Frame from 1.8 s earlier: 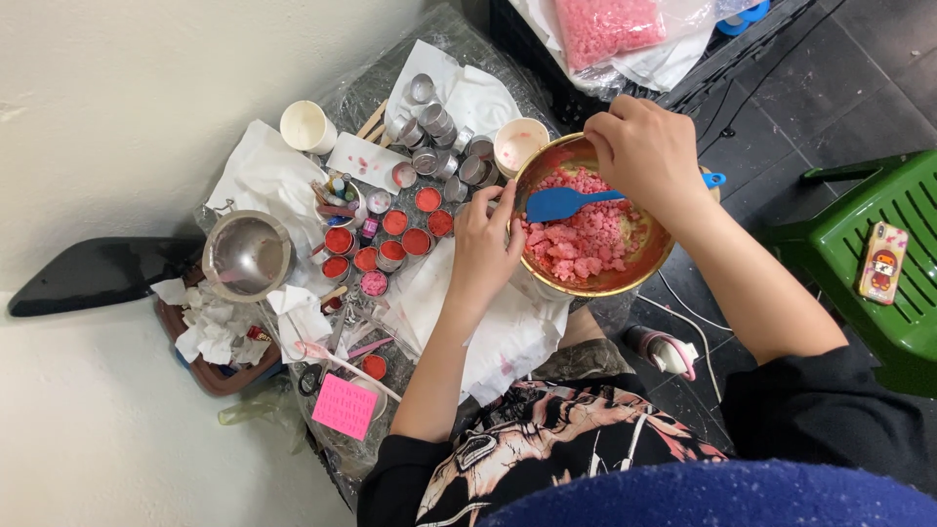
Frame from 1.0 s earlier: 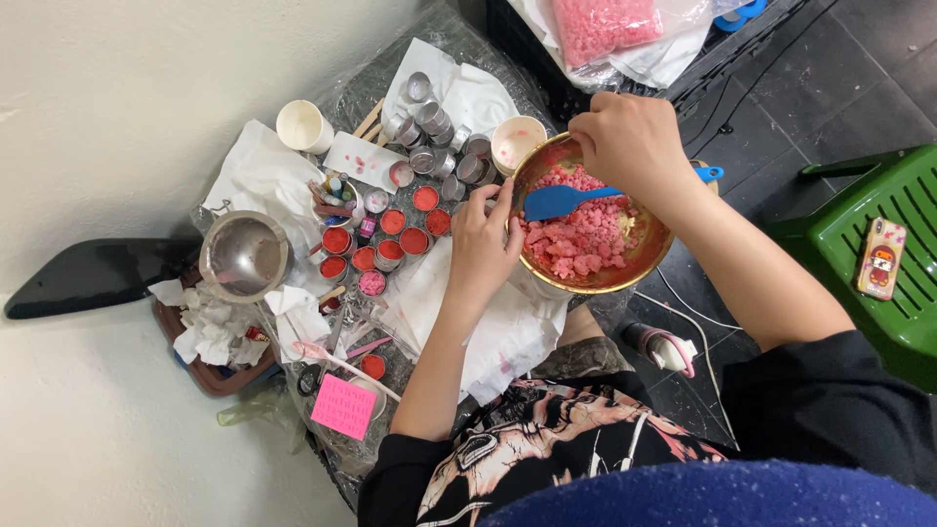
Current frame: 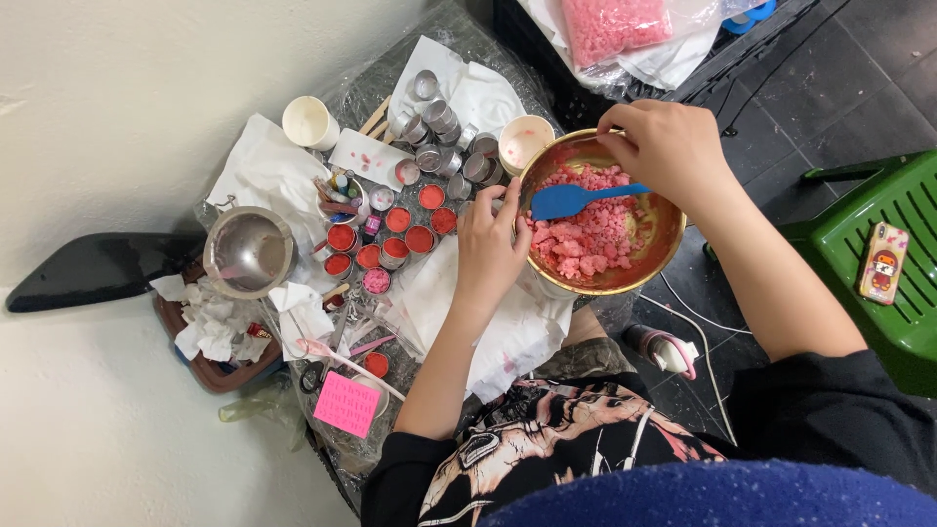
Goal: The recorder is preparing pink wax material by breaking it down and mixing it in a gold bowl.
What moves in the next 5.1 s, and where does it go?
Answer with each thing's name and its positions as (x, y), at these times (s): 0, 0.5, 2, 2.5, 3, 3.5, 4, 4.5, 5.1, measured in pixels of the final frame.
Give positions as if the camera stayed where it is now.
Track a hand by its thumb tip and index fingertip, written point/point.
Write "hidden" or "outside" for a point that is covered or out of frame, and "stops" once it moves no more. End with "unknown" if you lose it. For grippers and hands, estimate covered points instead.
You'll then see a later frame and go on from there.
right hand: (607, 137)/(607, 131) (589, 137)/(590, 131) (610, 136)/(610, 136) (598, 148)/(594, 144) (589, 145)/(588, 141) (584, 142)/(585, 142) (603, 149)/(600, 145) (592, 158)/(591, 153) (584, 160)/(580, 155)

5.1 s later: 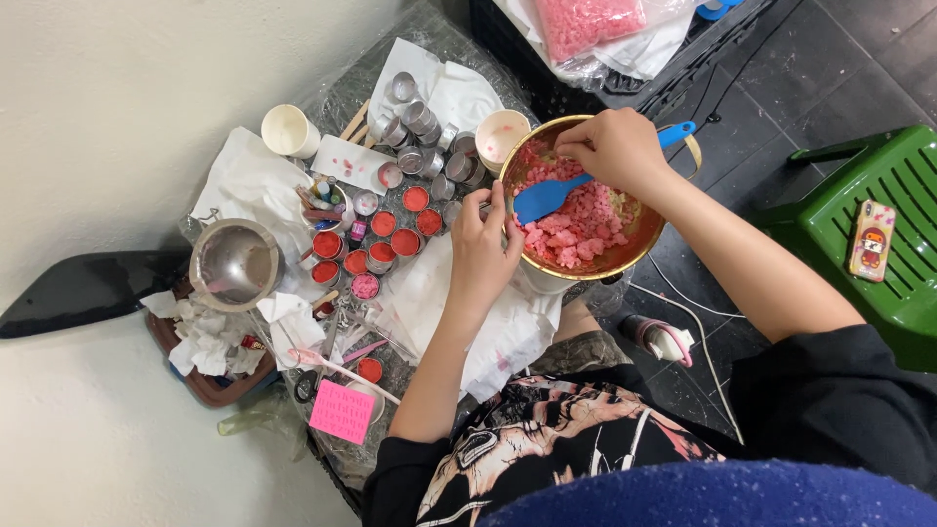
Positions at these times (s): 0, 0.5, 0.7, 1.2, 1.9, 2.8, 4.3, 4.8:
right hand: (566, 150)/(563, 145) (580, 142)/(576, 137) (569, 149)/(567, 143) (573, 151)/(572, 146) (573, 138)/(576, 137) (575, 135)/(576, 134) (565, 150)/(564, 151) (575, 150)/(583, 142)

